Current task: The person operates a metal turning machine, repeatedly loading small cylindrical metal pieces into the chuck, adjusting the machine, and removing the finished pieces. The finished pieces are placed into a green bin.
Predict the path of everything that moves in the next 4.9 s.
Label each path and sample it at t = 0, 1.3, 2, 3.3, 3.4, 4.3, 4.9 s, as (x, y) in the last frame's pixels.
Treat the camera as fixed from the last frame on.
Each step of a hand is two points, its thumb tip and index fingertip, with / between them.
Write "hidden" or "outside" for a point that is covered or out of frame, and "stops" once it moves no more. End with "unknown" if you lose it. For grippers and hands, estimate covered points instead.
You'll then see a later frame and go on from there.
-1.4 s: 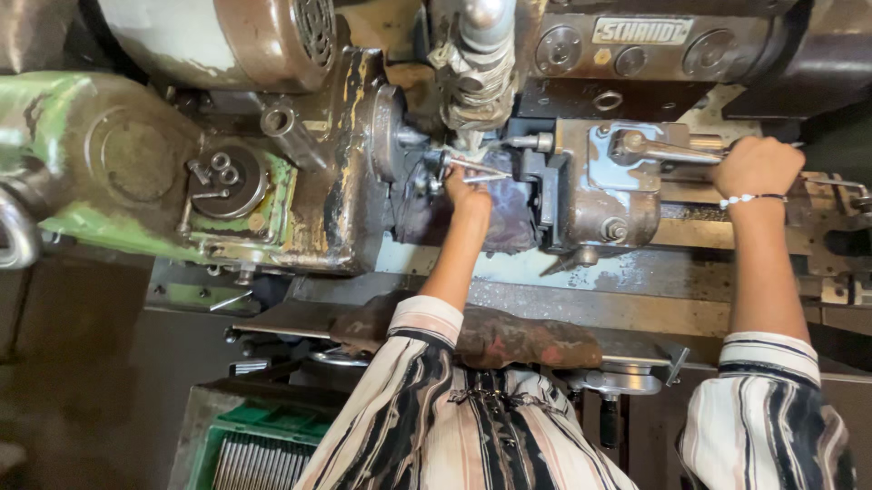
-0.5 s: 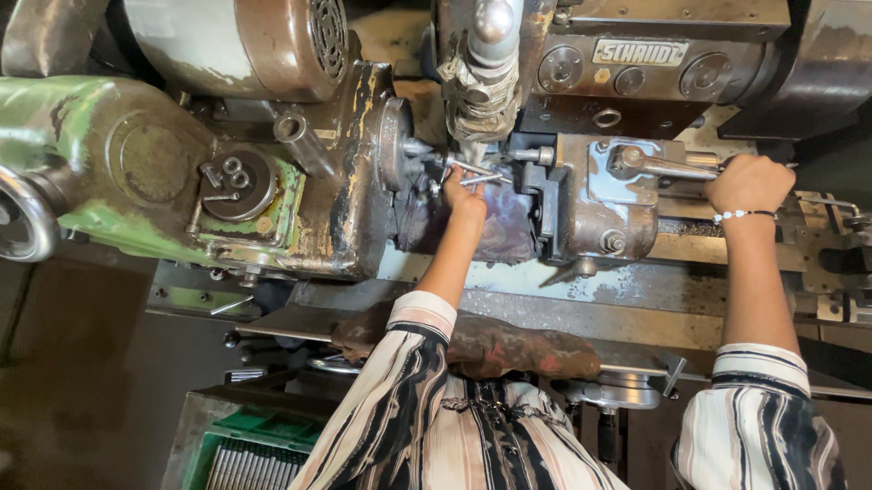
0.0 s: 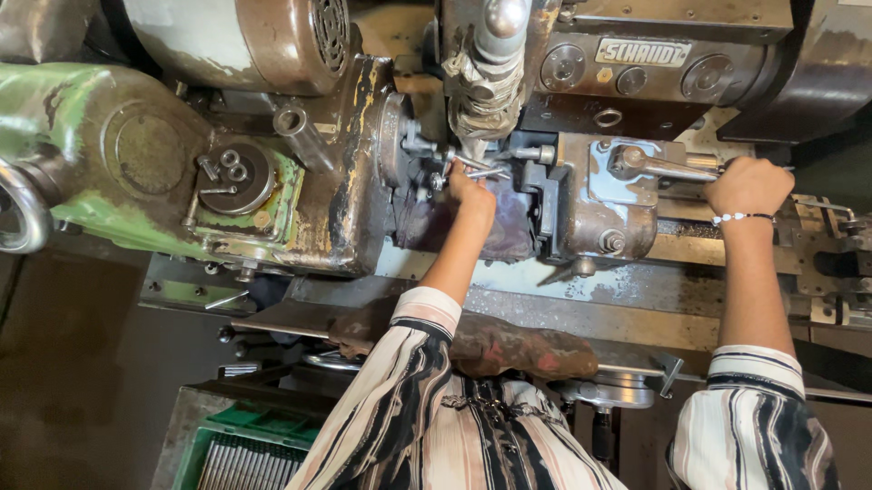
steel shaft: (486, 171) (474, 162) (476, 156) (424, 304) (420, 329) (344, 464) outside
steel shaft: (477, 165) (468, 155) (476, 147) (468, 171) stops
round metal clamp collar: (436, 181) (427, 175) (433, 175) (406, 255) (406, 278) (340, 413) (263, 463)
flat metal snap gauge: (670, 376) (670, 376) (670, 376) (563, 355) (508, 345) (391, 467) (382, 481)
steel lever with black knob: (674, 169) (673, 170) (672, 180) (697, 194) stops
left hand: (455, 160)/(455, 167) (446, 142)/(444, 147) (450, 146)/(450, 143) (400, 270)/(426, 259) (397, 289)/(425, 283) (282, 450)/(366, 404) (266, 488)/(301, 455)
right hand: (713, 188)/(734, 188) (707, 186)/(733, 186) (707, 207)/(724, 212) (593, 331)/(570, 341) (505, 349)/(508, 342) (385, 467)/(375, 471) outside

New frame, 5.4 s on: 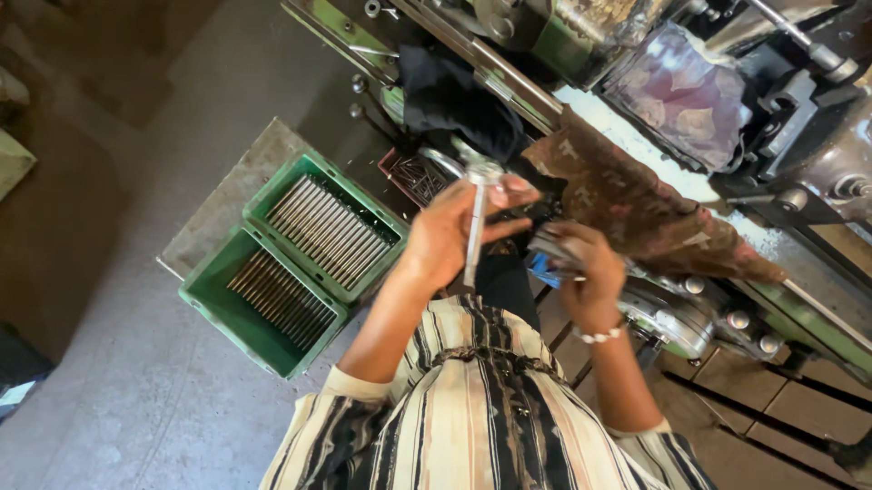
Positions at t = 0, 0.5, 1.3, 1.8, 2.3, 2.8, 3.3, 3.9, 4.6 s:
steel shaft: (476, 229) (516, 248) (512, 265) (507, 237) (499, 241) (353, 243) (324, 286) (320, 287) (277, 380)
round metal clamp collar: (484, 171) (542, 200) (537, 212) (526, 192) (490, 209) (354, 238) (325, 282) (321, 285) (275, 377)
flat metal snap gauge: (556, 252) (530, 260) (548, 279) (511, 285) (511, 287) (831, 326) (836, 312) stops
metal handwheel with black handle: (665, 321) (665, 321) (665, 321) (665, 321) (665, 321) (665, 321) (666, 308) (659, 300) (658, 302)
left hand: (473, 183)/(503, 191) (530, 211)/(552, 212) (532, 214)/(533, 239) (509, 201)/(547, 218) (480, 199)/(517, 239) (329, 209)/(358, 237) (347, 273)/(328, 278) (341, 279)/(326, 289) (292, 354)/(287, 372)
right hand: (567, 245)/(566, 232) (530, 255)/(540, 242) (558, 271)/(558, 259) (508, 278)/(516, 273) (521, 300)/(521, 278) (833, 327)/(849, 340) (684, 253)/(689, 253) (652, 297)/(653, 295) (649, 303)/(649, 299)

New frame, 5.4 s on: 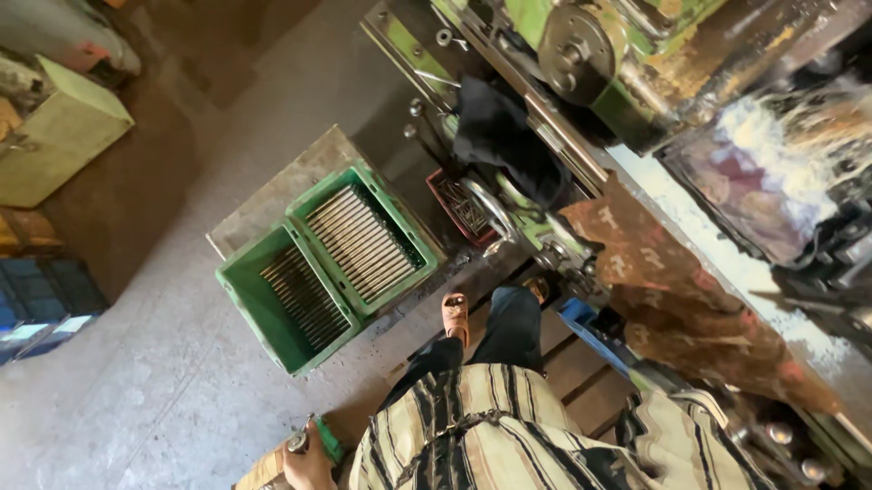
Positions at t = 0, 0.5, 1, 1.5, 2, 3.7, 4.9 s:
steel shaft: (298, 444) (314, 394) (373, 281) (422, 278) (422, 284) (433, 333) hidden
round metal clamp collar: (297, 441) (313, 391) (374, 278) (421, 276) (421, 283) (424, 289) hidden
thin hex key: hidden hidden hidden hidden (455, 267) (444, 284) hidden
metal handwheel with black handle: (688, 408) (674, 385) (682, 381) (683, 382) (705, 422) stops
left hand: (312, 419)/(309, 431) (331, 375)/(318, 388) (393, 272)/(376, 280) (440, 272)/(427, 278) (440, 269)/(430, 283) (424, 277)/(425, 286) (408, 228)/(383, 214)
right hand: (671, 373)/(679, 369) (673, 379)/(684, 375) (682, 393)/(695, 390) (616, 345)/(625, 336) (465, 264)/(459, 268) (435, 283)/(441, 279) (606, 431)/(612, 429)

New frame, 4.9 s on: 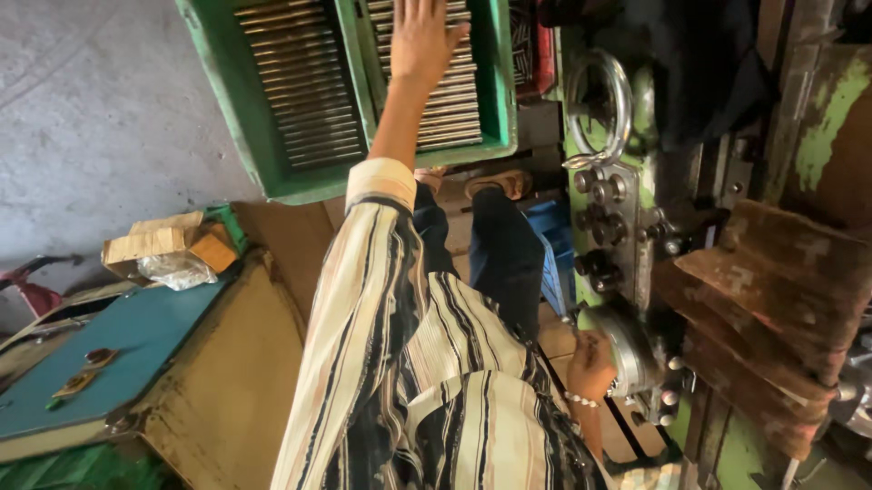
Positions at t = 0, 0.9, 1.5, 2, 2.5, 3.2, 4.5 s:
steel shaft: hidden hidden hidden hidden (556, 156) outside outside
round metal clamp collar: hidden hidden hidden hidden (633, 244) outside outside
thin hex key: hidden hidden hidden hidden hidden (754, 351) outside
left hand: (468, 29)/outside (322, 165)/(306, 154) (316, 83)/(311, 37) (301, 41)/(300, 24) (513, 144)/(528, 146) (803, 347)/(778, 328) outside
right hand: (582, 335)/(587, 334) (581, 307)/(586, 305) (576, 336)/(579, 333) (569, 339)/(574, 335) (604, 233)/(606, 232) (758, 364)/(751, 356) outside

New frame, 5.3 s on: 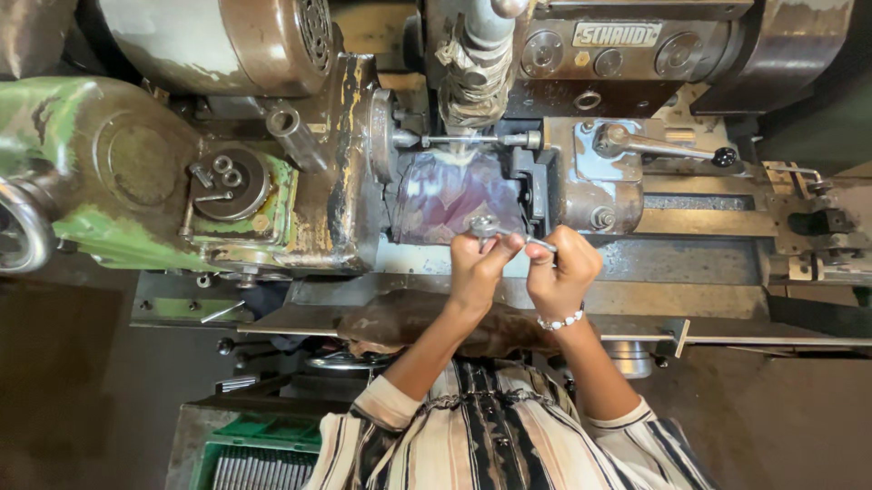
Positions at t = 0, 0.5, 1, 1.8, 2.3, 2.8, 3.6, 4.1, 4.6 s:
steel shaft: (462, 139) (462, 139) (477, 163) (471, 145) (466, 160) (444, 183) (325, 408) outside outside
steel shaft: (482, 234) (483, 183) (483, 170) (469, 130) (465, 134) (465, 134) (465, 134) hidden hidden
round metal clamp collar: (482, 225) (460, 152) (451, 145) (436, 135) (430, 139) (430, 139) hidden hidden hidden
round metal clamp collar: (425, 140) (425, 140) (439, 142) (427, 164) (422, 179) (405, 163) (306, 363) (275, 426) outside
flat metal snap gauge: (680, 338) (680, 338) (680, 338) (680, 338) (680, 338) (680, 338) (692, 333) (418, 435) outside
metal handwheel with black handle: (613, 359) (613, 359) (613, 359) (613, 359) (613, 359) (605, 355) (567, 379) stops
left hand: (517, 235)/(506, 257) (477, 153)/(477, 154) (460, 124)/(460, 124) (441, 137)/(443, 136) (432, 153)/(439, 149) (430, 149)/(431, 150) (314, 364)/(336, 357) (309, 395)/(340, 384) (267, 446)/(327, 420)
right hand: (528, 237)/(549, 255) (670, 149)/(705, 150) (698, 169)/(714, 167) (691, 170)/(715, 166) (707, 166)/(735, 163) (600, 341)/(597, 326) (693, 319)/(716, 324) (462, 407)/(456, 399) (377, 466)/(357, 466)

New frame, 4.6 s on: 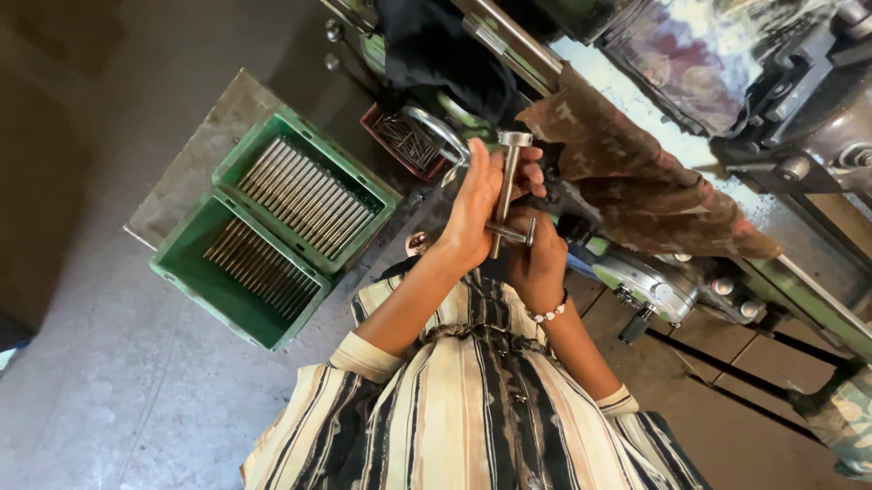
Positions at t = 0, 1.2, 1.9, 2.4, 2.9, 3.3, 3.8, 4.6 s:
steel shaft: (504, 197) (485, 209) (500, 222) (362, 201) (422, 206) (436, 215) (425, 208) (431, 238)
round metal clamp collar: (514, 139) (496, 152) (491, 170) (364, 194) (422, 203) (435, 212) (424, 207) (418, 195)
flat metal snap gauge: (512, 233) (518, 224) (550, 235) (835, 274) (846, 280) hidden hidden hidden
thin hex key: hidden hidden hidden hidden (524, 217) (473, 211) (456, 178) (428, 194)
left hand: (474, 140)/(539, 155) (477, 160)/(503, 176) (490, 190)/(505, 184) (382, 198)/(372, 199) (451, 202)/(431, 217) (462, 202)/(437, 208) (447, 189)/(441, 205) (401, 194)/(429, 214)
right hand: (520, 234)/(514, 221) (536, 221)/(529, 211) (554, 236)/(557, 228) (822, 284)/(835, 285) (516, 218)/(516, 223) (483, 199)/(475, 216) (454, 173)/(466, 196) (425, 194)/(428, 187)

